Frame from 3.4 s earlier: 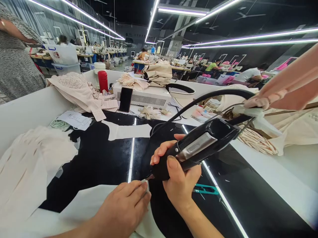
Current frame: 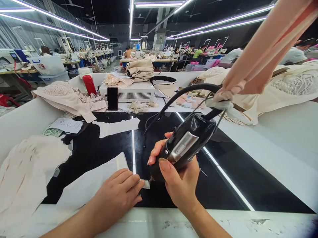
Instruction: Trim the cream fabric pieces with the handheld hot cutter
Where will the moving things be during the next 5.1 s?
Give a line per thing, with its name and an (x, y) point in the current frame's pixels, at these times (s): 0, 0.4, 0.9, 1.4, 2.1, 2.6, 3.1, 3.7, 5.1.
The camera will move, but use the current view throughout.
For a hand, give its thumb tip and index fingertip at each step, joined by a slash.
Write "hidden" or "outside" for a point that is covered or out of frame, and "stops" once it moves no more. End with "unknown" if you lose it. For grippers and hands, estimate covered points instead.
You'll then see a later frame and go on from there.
black handheld hot cutter: (185, 144) (185, 144) (185, 144) (186, 143) (188, 146) (189, 146) (194, 144) (183, 143) (194, 151)
left hand: (143, 193)/(144, 183) (142, 195)/(145, 184) (141, 195)/(144, 184) (141, 194)/(144, 183) (142, 190)/(146, 181) (136, 192)/(140, 185) (136, 193)/(139, 183) (142, 198)/(144, 188) (138, 195)/(141, 186)
right hand: (156, 154)/(167, 143) (155, 154)/(166, 144) (157, 155)/(166, 144) (156, 155)/(167, 143) (160, 154)/(166, 145) (162, 156)/(168, 142) (162, 155)/(169, 138) (154, 152)/(164, 138) (163, 161)/(170, 143)

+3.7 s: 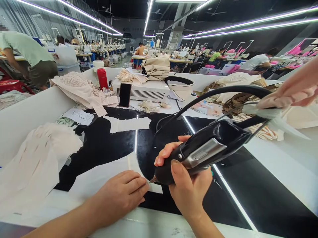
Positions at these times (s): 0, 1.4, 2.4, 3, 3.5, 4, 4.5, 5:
black handheld hot cutter: (203, 149) (215, 159) (189, 140) (169, 133) (163, 133) (164, 137) (164, 142) (169, 141)
cream fabric piece: (109, 177) (109, 174) (120, 177) (115, 185) (114, 185) (115, 186) stops
left hand: (146, 196)/(148, 187) (141, 192)/(145, 184) (124, 181)/(125, 189) (128, 180)/(135, 167) (129, 180)/(134, 168) (129, 181)/(135, 168) (127, 185)/(141, 162) (119, 170)/(121, 170)
right hand: (169, 154)/(179, 141) (178, 164)/(186, 146) (165, 142)/(173, 137) (148, 139)/(156, 139) (142, 140)/(150, 138) (144, 141)/(150, 138) (141, 148)/(146, 142) (145, 146)/(152, 143)

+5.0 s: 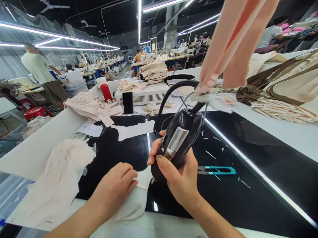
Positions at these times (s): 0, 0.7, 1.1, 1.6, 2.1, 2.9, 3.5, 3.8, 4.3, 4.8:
black handheld hot cutter: (177, 143) (189, 144) (212, 154) (209, 134) (178, 125) (192, 128) (195, 130) (186, 134) (191, 136) (203, 138)
left hand: (134, 180)/(136, 179) (131, 175)/(140, 174) (136, 176)/(141, 175) (137, 177)/(142, 176) (139, 178)/(144, 176) (137, 178)/(143, 178) (140, 179)/(144, 179) (141, 184)/(145, 184) (138, 187)/(147, 185) (137, 185)/(145, 184)
right hand: (153, 151)/(160, 147) (161, 156)/(164, 140) (172, 160)/(173, 144) (161, 145)/(166, 131) (140, 134)/(147, 124) (144, 139)/(151, 127) (151, 142)/(158, 129) (148, 144)/(155, 130) (151, 147)/(158, 133) (161, 150)/(168, 135)

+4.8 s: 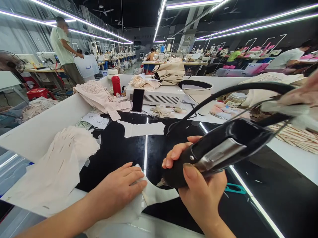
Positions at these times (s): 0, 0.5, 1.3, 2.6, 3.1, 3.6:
black handheld hot cutter: (218, 151) (234, 165) (215, 157) hidden (250, 133) (250, 133)
cream fabric piece: (135, 200) (131, 192) (134, 197) hidden (145, 128) (143, 130)
left hand: (138, 185)/(146, 185) (150, 194)/(155, 194) (148, 199)/(159, 196) (154, 163)/(151, 165) (135, 117)/(136, 114) (135, 123)/(133, 119)
right hand: (182, 158)/(189, 142) (198, 169)/(205, 152) (182, 162)/(190, 147) unknown

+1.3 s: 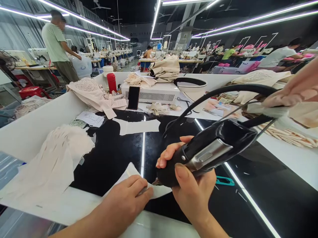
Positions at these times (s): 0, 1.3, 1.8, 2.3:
black handheld hot cutter: (206, 151) hidden (240, 128) (240, 128)
cream fabric piece: (129, 193) hidden (141, 126) (139, 127)
left hand: (143, 194)/(154, 191) (150, 159)/(147, 161) (131, 114)/(132, 112) (131, 120)/(129, 117)

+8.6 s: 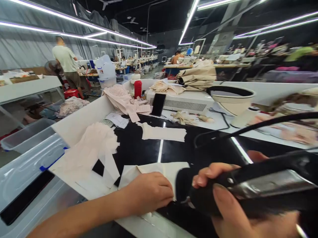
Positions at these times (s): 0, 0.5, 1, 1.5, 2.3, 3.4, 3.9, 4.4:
black handheld hot cutter: (258, 186) (265, 184) (262, 183) (263, 185) (262, 185) (264, 185) (262, 183) (260, 180)
left hand: (174, 198)/(170, 200) (172, 199)/(173, 205) (172, 193)/(171, 197) (170, 191)/(175, 199) (172, 196)/(170, 198) (168, 194)/(170, 201) stops
right hand: (211, 177)/(249, 152) (207, 177)/(241, 154) (204, 178)/(239, 157) (205, 178)/(239, 157) (205, 179)/(237, 158) (204, 177)/(235, 156) (204, 176)/(236, 156) (207, 174)/(237, 154)

